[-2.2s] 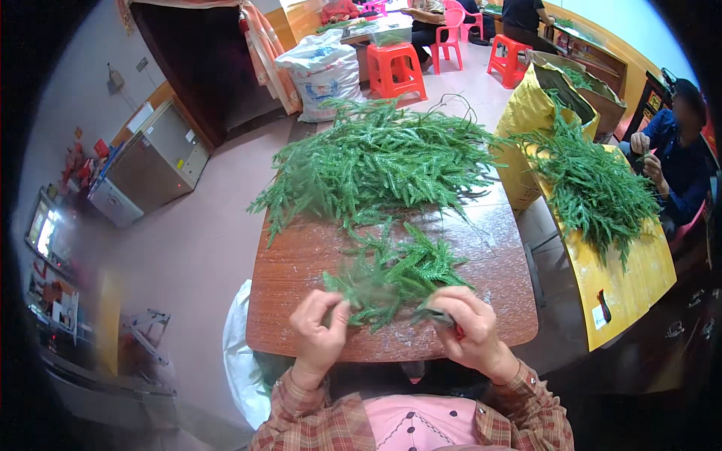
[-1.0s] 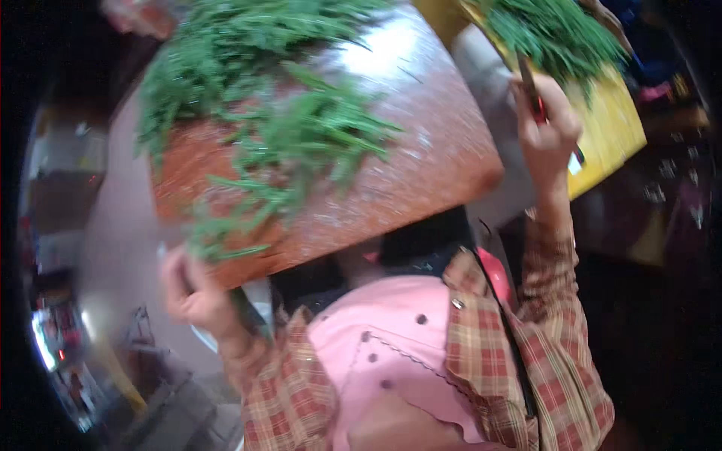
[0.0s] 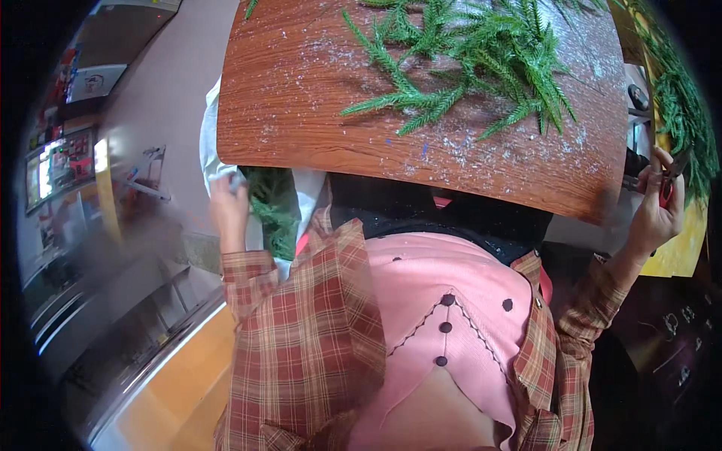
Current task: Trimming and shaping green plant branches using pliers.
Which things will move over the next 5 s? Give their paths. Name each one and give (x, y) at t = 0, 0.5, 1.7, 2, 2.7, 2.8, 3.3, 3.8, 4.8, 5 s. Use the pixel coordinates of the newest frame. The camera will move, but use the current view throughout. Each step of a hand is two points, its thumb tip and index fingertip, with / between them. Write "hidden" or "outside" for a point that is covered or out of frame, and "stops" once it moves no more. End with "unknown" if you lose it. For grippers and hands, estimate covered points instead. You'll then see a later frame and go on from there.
red-handled needle-nose pliers: (669, 182) (624, 169) (514, 144) (497, 143) (486, 141) (483, 140) (471, 142) (463, 130) (565, 168) (543, 113)
green fir sprig: (404, 96) (411, 71) (396, 119) (406, 110) (442, 117) (448, 114) (445, 120) (436, 111) (403, 87) (417, 93)
left hand: (235, 176)/(234, 177) (440, 103)/(442, 90) (357, 116)/(361, 99) (379, 138)/(369, 121) (438, 137)/(442, 114) (446, 146)/(446, 129) (450, 161)/(443, 141) (448, 153)/(441, 136) (416, 118)/(408, 96) (422, 130)/(414, 108)
right hand: (657, 162)/(657, 149) (605, 148)/(612, 135) (491, 155)/(494, 136) (477, 157)/(483, 131) (474, 154)/(490, 135) (474, 155)/(486, 135) (467, 154)/(483, 141) (460, 145)/(478, 133) (536, 164)/(545, 149) (522, 110)/(530, 91)

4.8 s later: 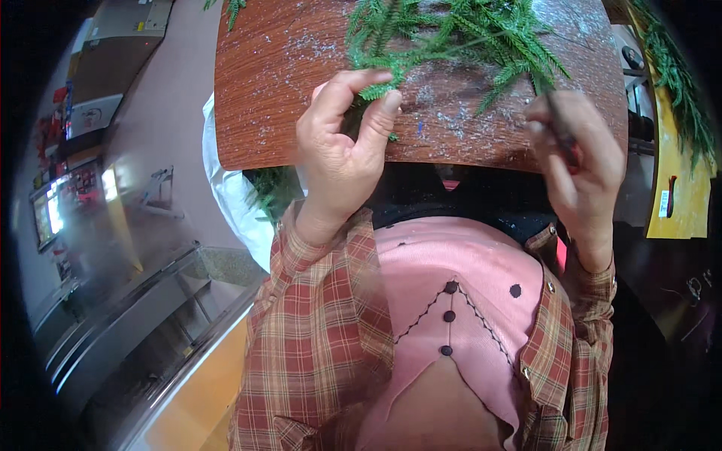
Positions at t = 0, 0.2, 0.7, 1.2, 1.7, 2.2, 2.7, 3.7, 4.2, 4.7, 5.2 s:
red-handled needle-nose pliers: (563, 132) (527, 74) (670, 136) (654, 136) (666, 129) (667, 133) (666, 122) (541, 116) (487, 76) (472, 100) (624, 95)
green fir sprig: (381, 73) (396, 77) (271, 63) (231, 180) (263, 169) hidden hidden hidden hidden hidden hidden
green fir sprig: (381, 20) (381, 20) (381, 20) (381, 20) (381, 20) (381, 20) (381, 20) (363, 46) (399, 48) (423, 104) (396, 67)
left hand: (397, 102)/(385, 81) (404, 113)/(392, 92) (298, 81)/(284, 76) (239, 177)/(229, 177) (284, 176)/(279, 169) (294, 160)/(285, 146) (213, 88)/(206, 75) (323, 25)/(307, 22) (349, 46)/(314, 46) (416, 64)/(388, 18) (369, 69)/(364, 53)
right hand: (532, 131)/(538, 114) (505, 75)/(508, 52) (658, 111)/(658, 98) (650, 135)/(659, 121) (659, 123)/(665, 117) (658, 117)/(665, 106) (652, 117)/(653, 101) (516, 115)/(511, 88) (445, 117)/(450, 85) (460, 131)/(466, 109) (584, 82)/(588, 72)

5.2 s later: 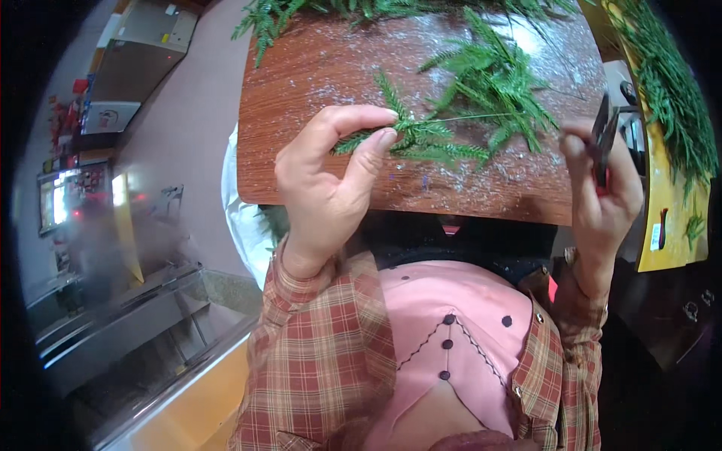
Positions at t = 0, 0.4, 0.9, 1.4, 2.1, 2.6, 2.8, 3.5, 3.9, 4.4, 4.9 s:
red-handled needle-nose pliers: (602, 147) (476, 185) (470, 169) (457, 159) (450, 150) (444, 162) (450, 155) (531, 109) (455, 179) (668, 156) (633, 164)
green fir sprig: (408, 133) (391, 119) (401, 126) (413, 131) (422, 127) (431, 136) (434, 131) (444, 145) (448, 140) (385, 136) (243, 178)
left hand: (387, 133)/(383, 119) (385, 147)/(372, 139) (416, 167)/(423, 171) (428, 177)/(434, 174) (435, 157)/(417, 146) (441, 167)/(433, 158) (440, 164)/(426, 154) (439, 169)/(423, 158) (449, 176)/(452, 161) (357, 134)/(346, 112) (205, 190)/(195, 177)
right hand: (567, 139)/(571, 130) (465, 201)/(470, 177) (462, 188)/(468, 166) (459, 173)/(467, 157) (454, 163)/(465, 147) (455, 184)/(473, 170) (465, 177)/(478, 165) (504, 114)/(493, 113) (466, 162)/(474, 147) (654, 139)/(648, 143) (622, 162)/(628, 166)

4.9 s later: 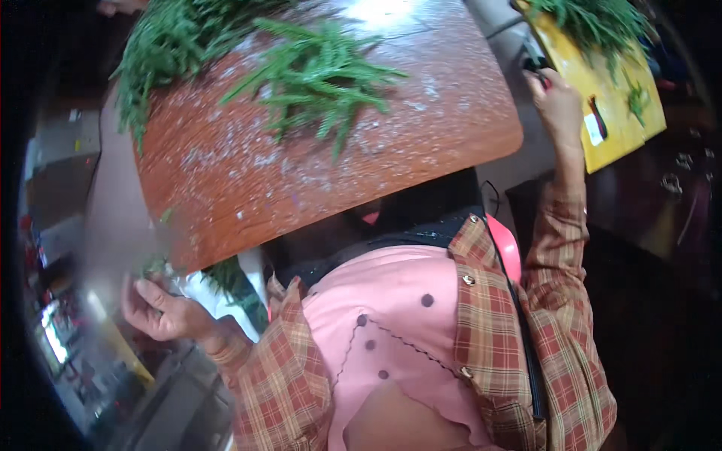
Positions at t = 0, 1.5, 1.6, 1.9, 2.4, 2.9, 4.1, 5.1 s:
red-handled needle-nose pliers: (539, 70) (382, 37) (384, 45) (377, 62) (378, 103) (333, 116) (332, 139) (382, 102)
green fir sprig: (310, 85) (305, 90) (314, 90) (323, 107) (265, 107) (282, 115) (321, 127) (293, 120)
left hand: (135, 284)/(125, 276) (176, 175)/(167, 162) (226, 114)/(220, 95) (298, 134)/(302, 129) (241, 147)/(224, 141) (268, 160)/(249, 152) (314, 172)/(300, 168) (283, 152)/(272, 152)
right hand: (526, 73)/(536, 74) (361, 53)/(375, 39) (362, 58)/(376, 44) (346, 76)/(355, 58) (369, 113)/(365, 92) (336, 131)/(329, 109) (344, 145)/(331, 123) (353, 97)/(330, 68)

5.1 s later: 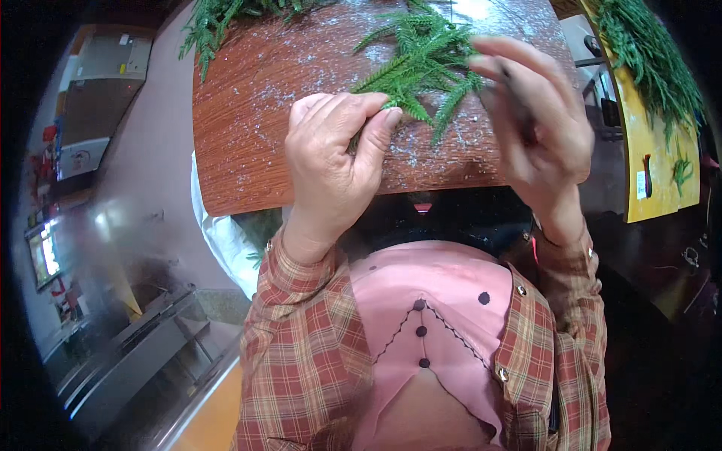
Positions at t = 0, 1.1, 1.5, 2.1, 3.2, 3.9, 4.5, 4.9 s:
red-handled needle-nose pliers: (517, 104) (619, 119) (567, 77) (497, 58) (553, 96) (490, 95) (423, 152) (459, 108)
green fir sprig: (400, 88) (265, 111) (219, 229) hidden hidden hidden hidden hidden
green fir sprig: hidden (437, 84) (437, 84) (437, 84) (369, 109) (421, 99) (391, 96) (395, 105)
left hand: (396, 114)/(382, 110) (203, 124)/(230, 113) (187, 222)/(200, 224) (239, 211)/(237, 207) (312, 88)/(329, 92) (280, 131)/(242, 98) (371, 130)/(392, 115) (389, 139)/(382, 134)
right hand: (485, 88)/(486, 55) (612, 116)/(618, 100) (545, 73)/(551, 57) (484, 66)/(496, 57) (508, 92)/(516, 80) (432, 135)/(443, 117) (426, 160)/(420, 130) (456, 118)/(460, 90)

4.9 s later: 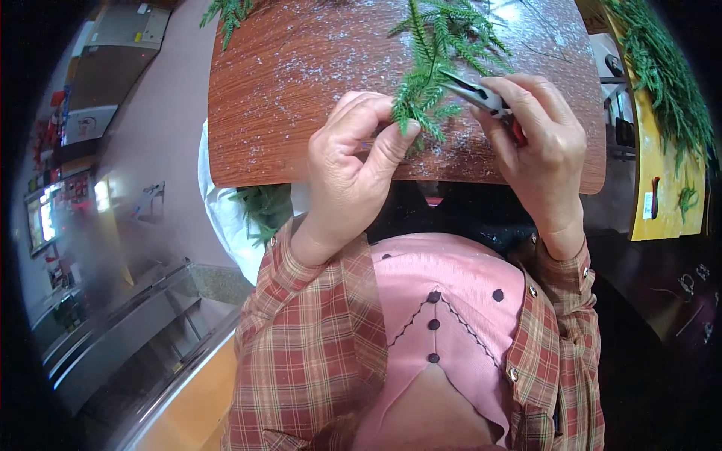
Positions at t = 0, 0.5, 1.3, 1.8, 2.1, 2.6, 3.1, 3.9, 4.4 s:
red-handled needle-nose pliers: (489, 101) (467, 110) (441, 109) (452, 111) (444, 101) (453, 89) (493, 103) (639, 125) (632, 127)
green fir sprig: (422, 92) (432, 107) (427, 101) (421, 90) (419, 82) (402, 66) (407, 71) (236, 75) (216, 112)
left hand: (420, 122)/(411, 117) (432, 141)/(428, 135) (447, 138)/(432, 143) (448, 141)/(438, 133) (443, 131)/(431, 127) (411, 98)/(395, 102) (417, 104)/(402, 107) (233, 110)/(239, 102) (180, 148)/(197, 131)
right hand: (483, 112)/(492, 85) (478, 124)/(479, 91) (451, 121)/(467, 112) (458, 117)/(471, 109) (453, 107)/(465, 103) (460, 103)/(468, 88) (486, 85)/(490, 60) (630, 120)/(634, 116) (624, 123)/(625, 115)

